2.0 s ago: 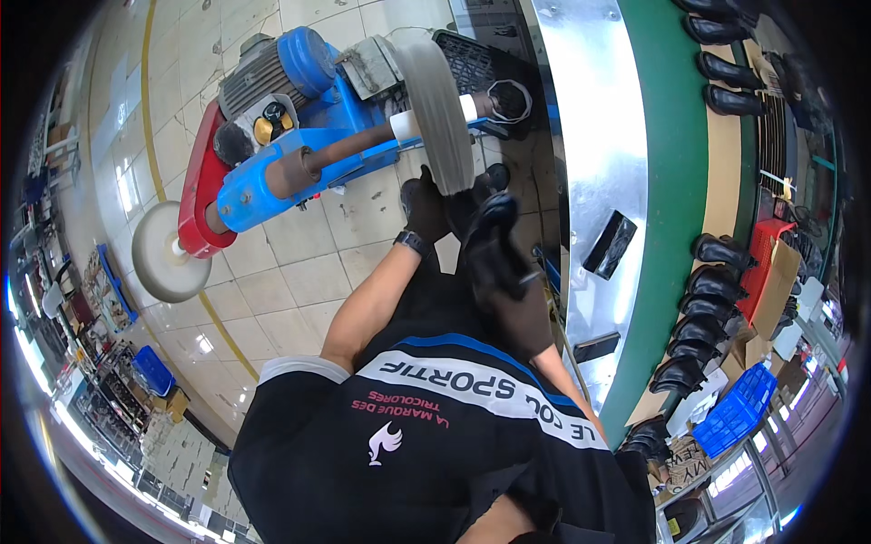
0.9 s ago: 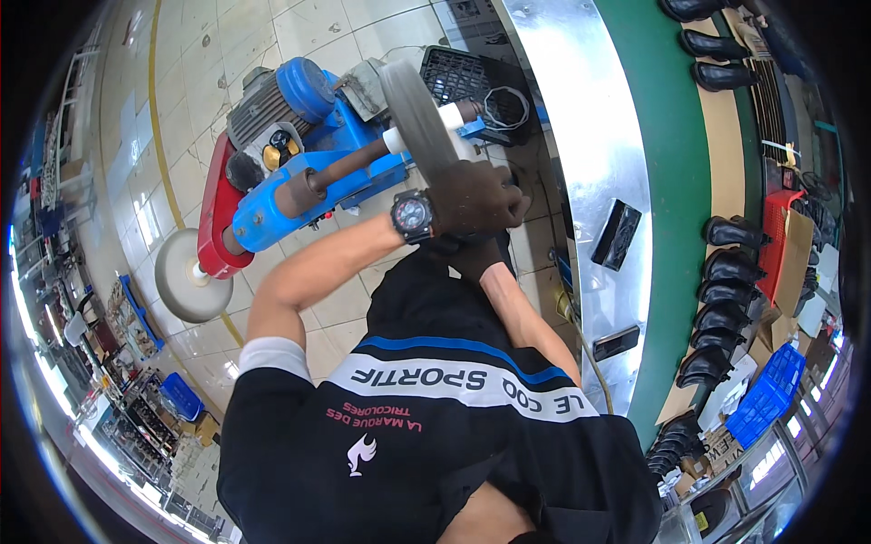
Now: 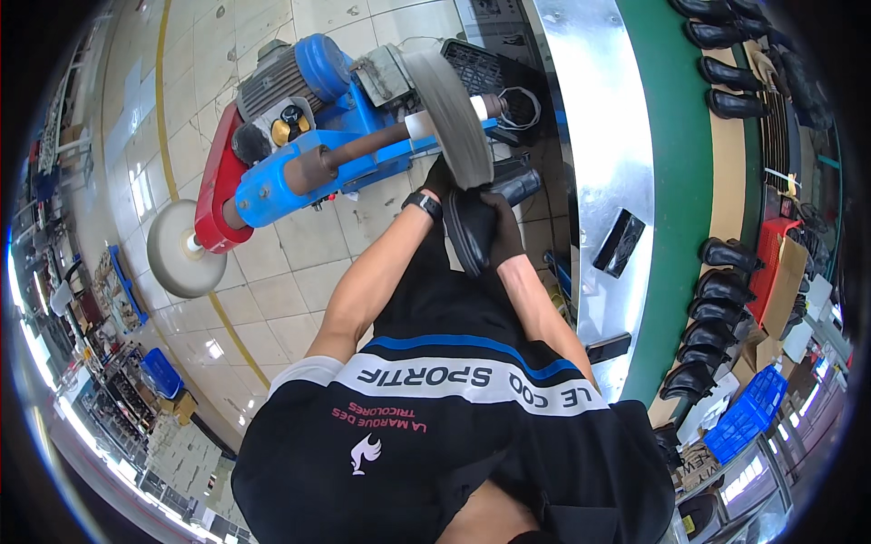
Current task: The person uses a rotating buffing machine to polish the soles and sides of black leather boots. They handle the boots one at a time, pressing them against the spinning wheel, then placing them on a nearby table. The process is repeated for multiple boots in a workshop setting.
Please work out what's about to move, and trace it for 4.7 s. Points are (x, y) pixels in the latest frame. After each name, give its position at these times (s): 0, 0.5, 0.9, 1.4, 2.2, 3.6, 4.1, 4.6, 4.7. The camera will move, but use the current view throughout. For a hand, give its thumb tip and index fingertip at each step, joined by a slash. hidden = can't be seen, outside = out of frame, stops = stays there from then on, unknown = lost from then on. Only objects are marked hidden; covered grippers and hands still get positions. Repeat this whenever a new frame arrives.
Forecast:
black leather ankle boot: (483, 215) (484, 233) (454, 232) (483, 234) (495, 234) (472, 206) (729, 265) (753, 240) (741, 258)
left hand: (464, 159)/(469, 152) (458, 172)/(456, 173) (431, 223)/(424, 206) (470, 193)/(488, 190) (462, 205)/(463, 185) (427, 232)/(430, 222) (618, 216)/(628, 183) (707, 173)/(699, 171) (627, 196)/(621, 199)
right hand: (484, 196)/(469, 194) (489, 231)/(473, 228) (471, 291)/(516, 212) (500, 301)/(524, 238) (537, 256)/(488, 243) (492, 194)/(479, 189) (680, 305)/(699, 277) (719, 236)/(716, 230) (710, 237)/(705, 227)

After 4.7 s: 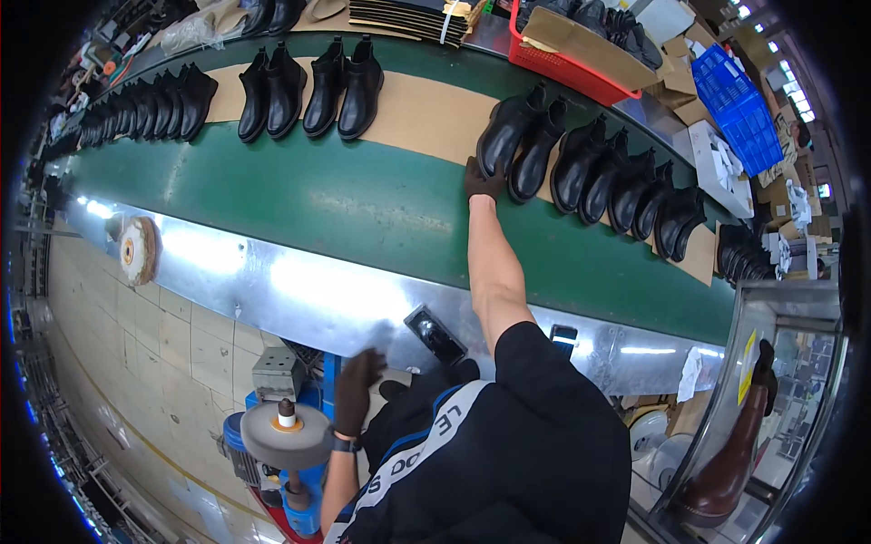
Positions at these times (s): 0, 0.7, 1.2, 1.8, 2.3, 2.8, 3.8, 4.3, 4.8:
black leather ankle boot: (361, 92) (361, 92) (361, 92) (361, 92) (361, 92) (361, 92) (349, 225) (381, 513) (381, 456)
black polishing wax block: (434, 335) (405, 337) (350, 439) (349, 443) (359, 390) (480, 315) hidden hidden (494, 347)
left hand: (359, 361)/(369, 352) (393, 397)/(398, 385) (383, 428)/(372, 421) (376, 435)/(367, 422) (348, 455)/(348, 441) (347, 469)/(351, 464) (324, 350)/(297, 319) (332, 447)/(365, 439) (329, 445)/(339, 419)
right hand: (486, 157)/(476, 157) (419, 341)/(428, 304) (360, 444)/(353, 413) (362, 444)/(355, 413) (371, 396)/(370, 360) (478, 323)/(491, 306) (362, 254)/(354, 216) (463, 473)/(372, 475) (427, 444)/(417, 426)

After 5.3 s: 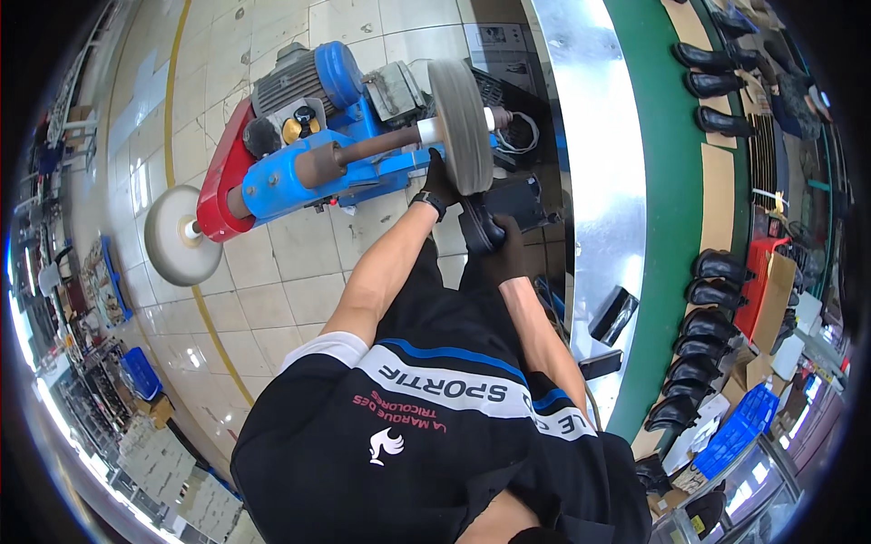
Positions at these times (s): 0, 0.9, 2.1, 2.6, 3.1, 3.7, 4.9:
black leather ankle boot: (497, 211) (452, 209) (468, 205) (494, 218) (510, 221) (474, 234) (502, 241)
left hand: (434, 147)/(473, 149) (454, 183)/(474, 186) (429, 158)/(427, 163) (536, 198)/(533, 198) (456, 206)/(446, 182) (426, 199)/(446, 197) (473, 210)/(476, 186)
right hand: (499, 219)/(488, 215) (475, 243)/(467, 194) (496, 218)/(482, 223) (464, 227)/(459, 211) (506, 222)/(487, 224) (474, 235)/(464, 239) (525, 264)/(511, 247)

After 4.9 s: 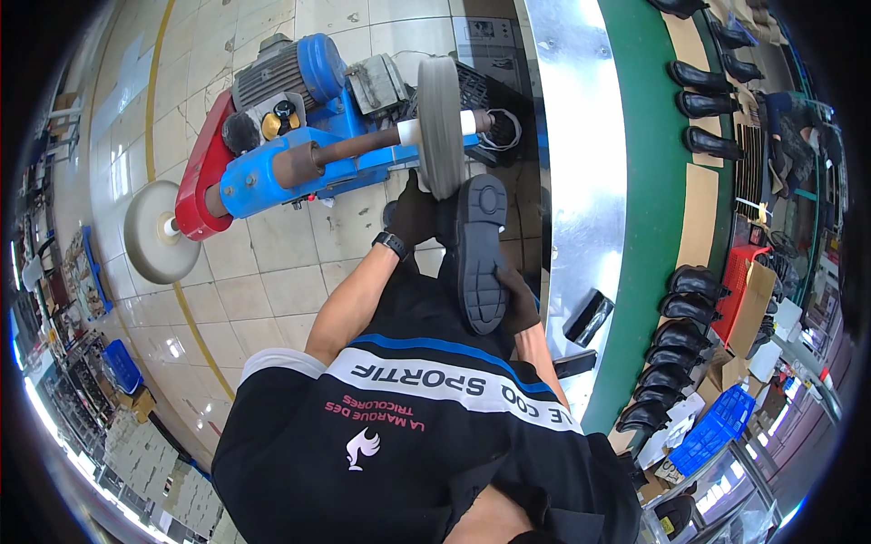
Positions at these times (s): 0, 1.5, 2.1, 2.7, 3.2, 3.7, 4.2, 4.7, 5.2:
black leather ankle boot: (476, 252) (441, 197) (631, 252) (709, 260) (703, 264) stops
black leather ankle boot: (712, 144) (712, 144) (712, 144) (712, 144) (711, 149) (694, 178) (616, 248) (492, 285) (472, 223)
left hand: (449, 212)/(454, 187) (407, 191)/(418, 185) (513, 210)/(518, 215) (521, 141)/(521, 158) (516, 182)/(495, 186) (587, 158)/(576, 154) (561, 189)/(571, 206) (441, 244)/(471, 235) (403, 150)/(446, 156)
right hand: (500, 271)/(486, 251) (476, 194)/(450, 193) (598, 242)/(602, 239) (678, 249)/(674, 238) (695, 127)/(701, 153) (651, 172)/(658, 164) (639, 310)/(671, 228) (537, 344)/(529, 321) (483, 220)/(460, 214)

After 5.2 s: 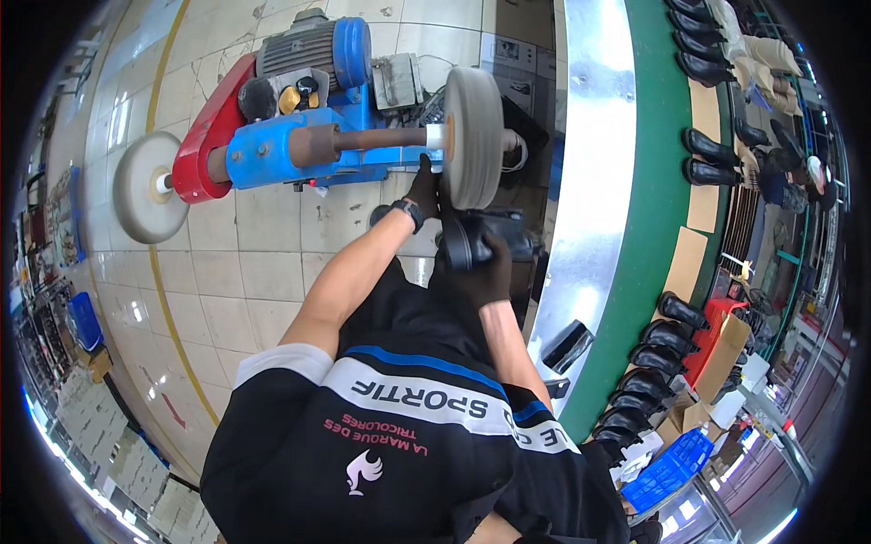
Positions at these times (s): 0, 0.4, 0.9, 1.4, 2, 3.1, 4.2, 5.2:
black leather ankle boot: (483, 238) (494, 279) (437, 225) (493, 253) (487, 274) (441, 223) (496, 263) (455, 248)
left hand: (422, 153)/(461, 169) (443, 191)/(479, 210) (448, 183)/(478, 200) (450, 173)/(476, 180) (447, 185)/(487, 200) (388, 184)/(391, 173) (437, 211)/(444, 211) (409, 198)/(417, 208)
right hand: (494, 237)/(471, 228) (480, 325)/(495, 296) (452, 260)/(461, 210) (505, 256)/(489, 246) (483, 338)/(502, 305) (494, 216)/(475, 218) (500, 257)/(486, 252) (444, 307)/(480, 244)

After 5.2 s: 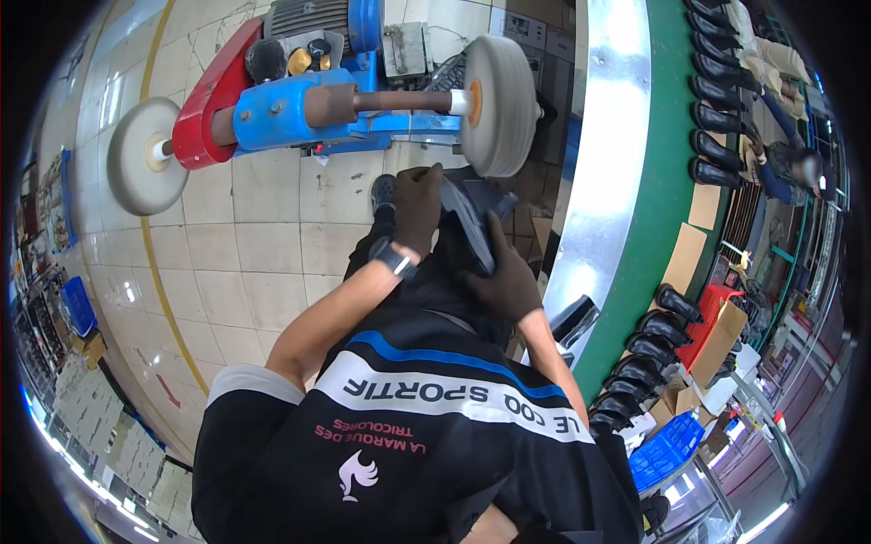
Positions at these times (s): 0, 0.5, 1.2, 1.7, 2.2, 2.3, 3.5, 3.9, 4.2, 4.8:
black leather ankle boot: (474, 218) (511, 243) (497, 239) (476, 202) (457, 201) (485, 204) (687, 292) stops
black leather ankle boot: (716, 174) (716, 174) (716, 174) (716, 174) (716, 174) (716, 174) (716, 174) (712, 186) (723, 218) (719, 353)
left hand: (424, 165)/(430, 176) (464, 176)/(463, 156) (469, 179)/(487, 191) (447, 178)/(462, 158) (429, 183)/(436, 173) (430, 210)/(438, 199) (503, 238)/(498, 227) (485, 274)/(467, 248) (583, 207)/(575, 190) (621, 214)/(616, 224)
right hand: (462, 280)/(498, 215) (525, 270)/(507, 255) (538, 270)/(497, 249) (515, 203)/(482, 195) (493, 194)/(477, 196) (533, 196)/(530, 189) (669, 209)/(660, 210) (687, 162)/(692, 188) (684, 202)/(688, 194) (684, 330)/(718, 292)

